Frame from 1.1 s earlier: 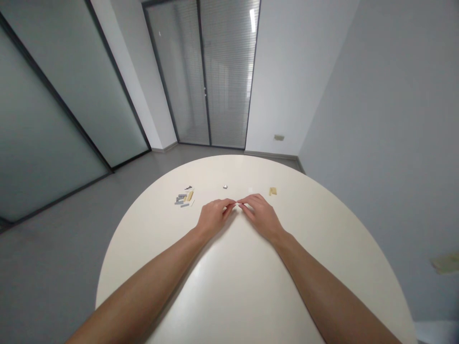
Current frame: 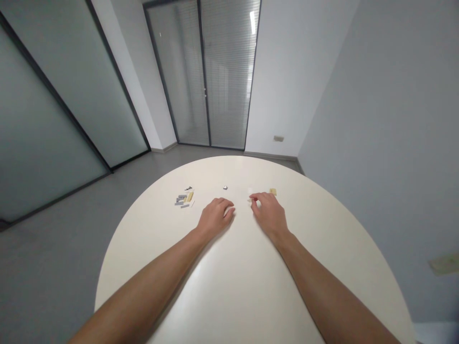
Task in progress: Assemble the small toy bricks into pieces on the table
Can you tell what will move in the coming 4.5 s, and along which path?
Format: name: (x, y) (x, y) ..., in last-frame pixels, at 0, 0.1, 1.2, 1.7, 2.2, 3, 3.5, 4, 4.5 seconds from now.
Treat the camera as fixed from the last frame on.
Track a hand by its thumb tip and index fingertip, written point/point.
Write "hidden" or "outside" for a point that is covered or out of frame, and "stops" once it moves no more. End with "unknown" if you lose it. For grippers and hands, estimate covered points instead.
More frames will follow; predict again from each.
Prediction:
left hand: (232, 209)/(233, 208) (232, 209)/(233, 210) (232, 209)/(234, 211) (232, 209)/(233, 211) (220, 204)/(220, 199) (190, 197)/(190, 193) (185, 195)/(189, 194) (182, 196)/(187, 193) (197, 196)/(203, 190)
right hand: (254, 201)/(249, 199) (256, 202)/(252, 200) (252, 191)/(251, 193) (252, 193)/(251, 194) (253, 203)/(251, 201) stops

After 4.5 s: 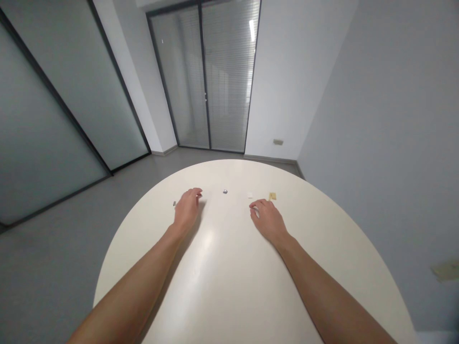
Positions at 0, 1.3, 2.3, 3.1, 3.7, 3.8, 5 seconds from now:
left hand: (196, 199)/(203, 193) (236, 208)/(238, 208) stops
right hand: (253, 209)/(250, 208) (241, 207)/(240, 207) stops

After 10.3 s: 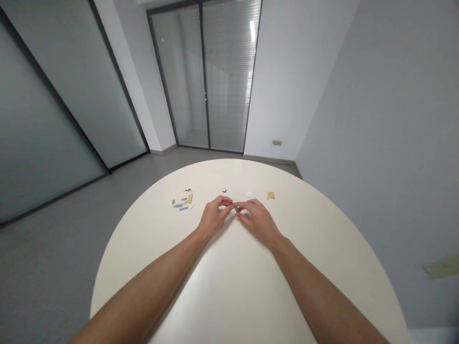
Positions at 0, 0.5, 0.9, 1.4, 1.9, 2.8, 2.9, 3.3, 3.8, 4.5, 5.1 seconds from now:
grey toy brick: (237, 208) (237, 206) (237, 208) (236, 207) (236, 209) (237, 210) (237, 209) (236, 210) (236, 206) (235, 191) (236, 191)
right hand: (238, 214)/(232, 204) (242, 208)/(239, 206) (240, 207)/(239, 204) (240, 210)/(238, 207) (239, 212)/(237, 210) (239, 214)/(238, 211) (239, 214)/(239, 211) (239, 214)/(238, 213) (239, 211)/(237, 212) (236, 201)/(236, 196) (238, 205)/(236, 196)

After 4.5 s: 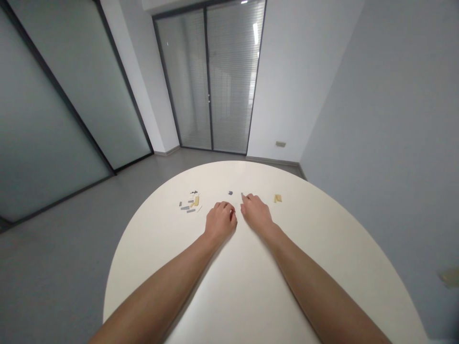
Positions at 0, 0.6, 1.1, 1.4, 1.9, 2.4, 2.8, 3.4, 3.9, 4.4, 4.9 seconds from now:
long tan toy brick: (196, 201) (196, 201) hidden hidden hidden (211, 201) (241, 209) (244, 209) stops
left hand: (232, 212)/(235, 212) (232, 212)/(234, 210) (203, 200)/(200, 193) (197, 199)/(195, 197) (197, 198)/(197, 199) (209, 199)/(211, 199) (235, 213)/(239, 208) (238, 212)/(241, 211) (243, 212)/(245, 211) (239, 210)/(242, 208) (239, 210)/(242, 208)
right hand: (243, 204)/(242, 199) (245, 208)/(243, 199) (253, 216)/(248, 211) (253, 216)/(248, 211) (253, 216)/(248, 211) (253, 216)/(247, 212) (247, 217)/(244, 211) (249, 213)/(247, 211) stops

